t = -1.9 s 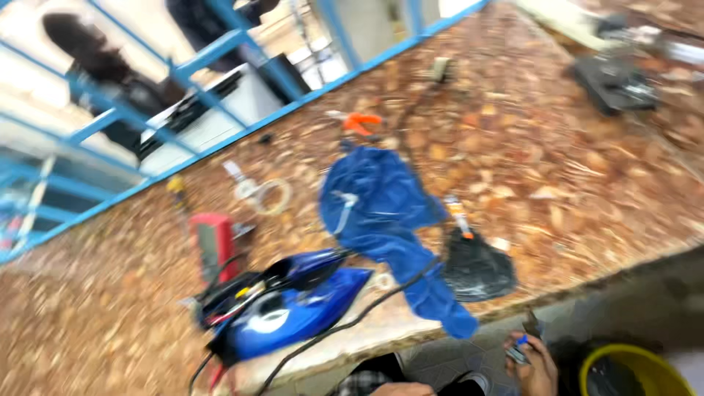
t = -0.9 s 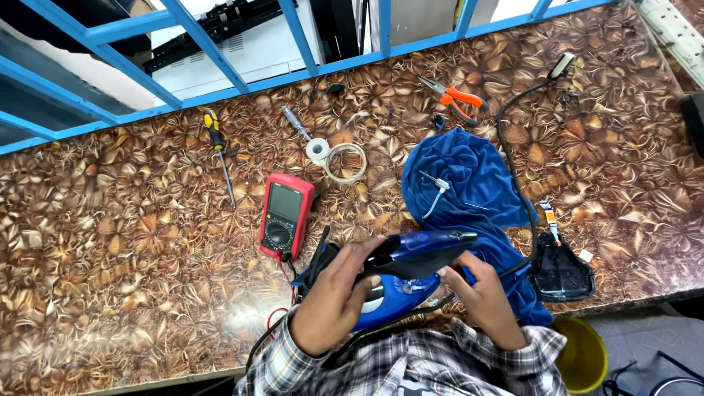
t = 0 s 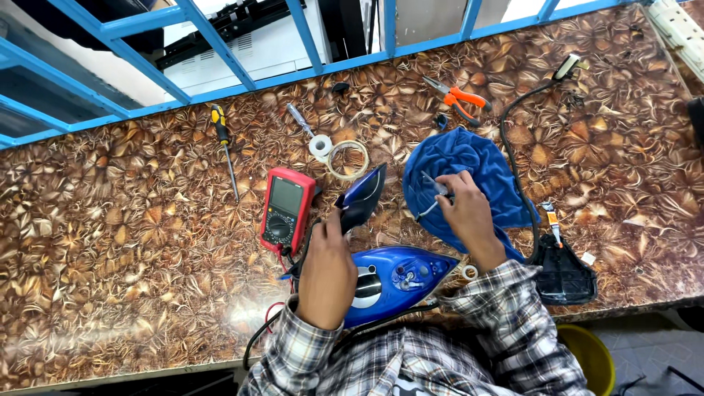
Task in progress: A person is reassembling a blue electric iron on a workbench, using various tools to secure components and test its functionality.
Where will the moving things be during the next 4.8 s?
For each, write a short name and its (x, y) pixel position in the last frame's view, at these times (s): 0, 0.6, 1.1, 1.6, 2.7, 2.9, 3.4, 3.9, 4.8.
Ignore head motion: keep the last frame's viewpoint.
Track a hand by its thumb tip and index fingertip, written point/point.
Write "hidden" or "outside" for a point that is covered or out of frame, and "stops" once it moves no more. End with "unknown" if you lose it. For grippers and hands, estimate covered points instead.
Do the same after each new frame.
dark blue iron handle cover: (359, 200) (388, 230) stops
grey spray pump with white tube: (440, 190) (433, 217) (437, 247) (404, 256) (411, 261) (411, 256) (411, 256) (411, 259) (395, 268)
grey and blue steam control assembly: (466, 255) (468, 244) hidden hidden (463, 272) (463, 269) (463, 263) (469, 262) (438, 289)
left hand: (338, 242)/(336, 211) (377, 250)/(371, 220) (382, 252)/(400, 240) (406, 268)/(410, 257) (390, 277)/(402, 266) (390, 279)/(402, 266) (393, 275)/(399, 265) (380, 278)/(398, 260) (384, 280)/(391, 259)
right hand: (436, 199)/(438, 183) (440, 232)/(442, 216) (456, 243)/(431, 240) (433, 272)/(419, 263) (436, 281)/(434, 254) (431, 276)/(427, 254) (436, 259)/(434, 250) (450, 257)/(446, 245) (418, 281)/(405, 276)

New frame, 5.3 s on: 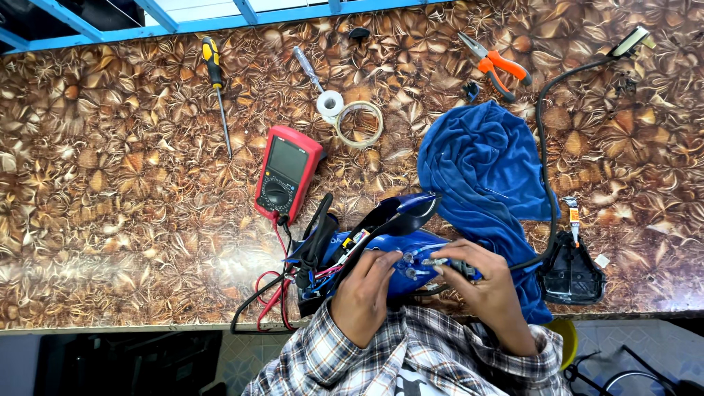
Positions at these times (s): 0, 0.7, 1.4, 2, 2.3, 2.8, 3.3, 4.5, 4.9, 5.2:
grey and blue steam control assembly: (462, 268) (447, 271) (457, 265) (438, 273) (434, 273) (428, 271) (423, 268) (409, 258) (415, 263) (418, 261)
left hand: (387, 271)/(400, 252) (394, 272)/(401, 252) (402, 277)/(403, 262) (437, 293)/(439, 252) (441, 292)/(434, 265) (437, 291)/(428, 258) (413, 269)/(416, 250) (391, 245)/(408, 232) (394, 249)/(406, 238) (401, 253)/(404, 240)
right hand: (436, 269)/(432, 258) (419, 272)/(419, 260) (446, 275)/(448, 249) (442, 287)/(442, 250) (443, 288)/(435, 254) (442, 281)/(434, 268) (443, 268)/(440, 251) (446, 276)/(448, 265) (448, 280)/(450, 264) (440, 275)/(446, 265)

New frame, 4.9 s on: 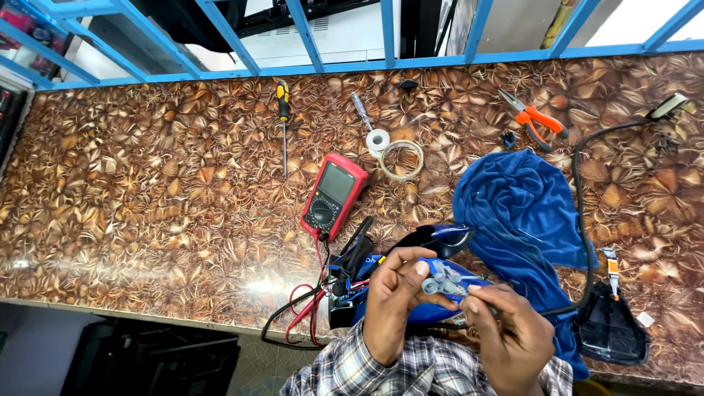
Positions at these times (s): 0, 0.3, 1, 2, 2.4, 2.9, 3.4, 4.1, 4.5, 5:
left hand: (424, 263)/(436, 257) (430, 268)/(435, 259) (427, 265)/(428, 258) (424, 268)/(443, 267) (439, 276)/(439, 263) (438, 280)/(440, 265) (436, 277)/(439, 263) (419, 260)/(440, 263) (423, 261)/(442, 261) (442, 275)/(438, 260)
right hand: (473, 301)/(476, 287) (466, 297)/(472, 288) (470, 302)/(465, 280) (463, 310)/(471, 304) (463, 308)/(470, 300) (460, 310)/(468, 301) (460, 310)/(469, 302) (481, 321)/(499, 312) (466, 323)/(476, 308) (464, 298)/(468, 279)

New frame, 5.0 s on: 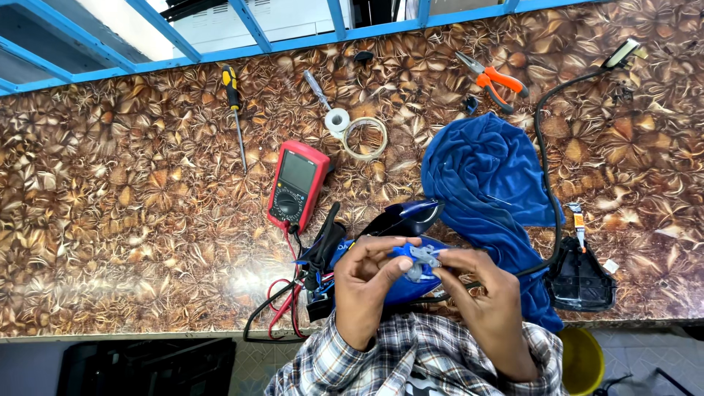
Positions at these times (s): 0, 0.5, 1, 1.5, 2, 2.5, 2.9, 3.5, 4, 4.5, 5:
left hand: (409, 259)/(404, 244) (430, 275)/(427, 261) (434, 282)/(431, 265) (430, 282)/(428, 261) (425, 280)/(427, 261) (423, 281)/(423, 255) (423, 277)/(426, 255) (421, 276)/(421, 251) (420, 279)/(413, 250) (424, 275)/(420, 251) (423, 273)/(422, 250)

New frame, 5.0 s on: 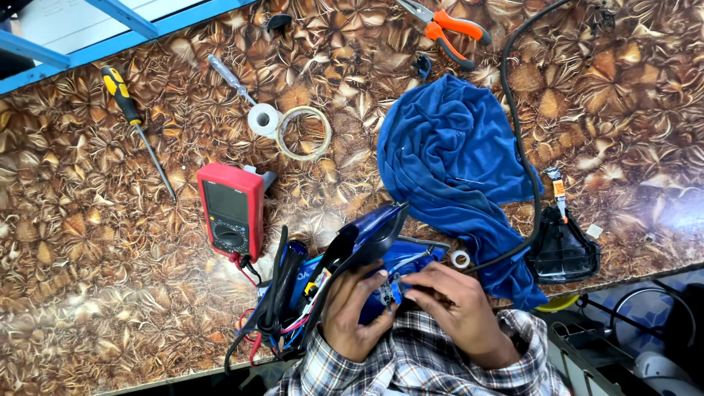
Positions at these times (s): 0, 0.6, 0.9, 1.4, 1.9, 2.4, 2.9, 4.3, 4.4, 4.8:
grey and blue steam control assembly: (391, 293) (391, 292) (393, 292) (398, 295) (411, 292) (401, 288) (384, 284) stops
left hand: (392, 300)/(387, 274) (394, 303)/(385, 272) (395, 302)/(385, 269) (382, 289)/(374, 258) (362, 271)/(355, 252) (385, 294)/(382, 264) stops
right hand: (408, 295)/(401, 279) (404, 285)/(403, 286) (403, 284)/(407, 288) (414, 293)/(413, 287) (440, 298)/(439, 291) (417, 281)/(416, 270) (355, 184)/(353, 173) (398, 270)/(387, 262) (395, 269)/(385, 259) (402, 273)/(386, 262)

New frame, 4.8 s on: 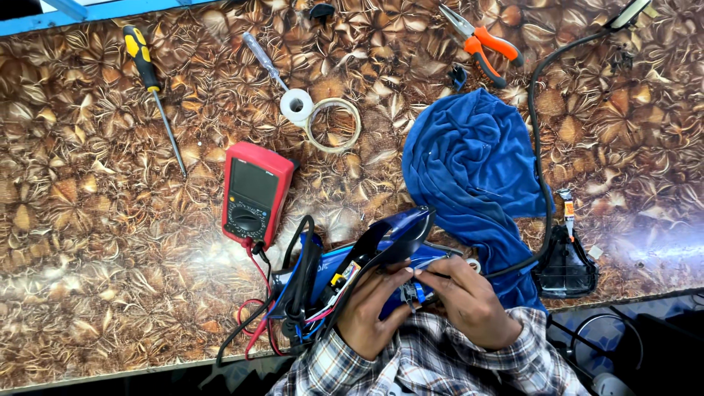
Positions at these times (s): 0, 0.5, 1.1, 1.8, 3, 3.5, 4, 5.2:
yellow and black screwdriver: (153, 90) (153, 90) (153, 90) (153, 90) (153, 90) (170, 89) (59, 45) (543, 342)
right hand: (434, 282)/(419, 270) (427, 280)/(415, 282) (425, 275)/(424, 279) (418, 279)/(422, 278) (381, 219)/(402, 223) (127, 65)/(115, 11) outside (567, 366)/(602, 346)

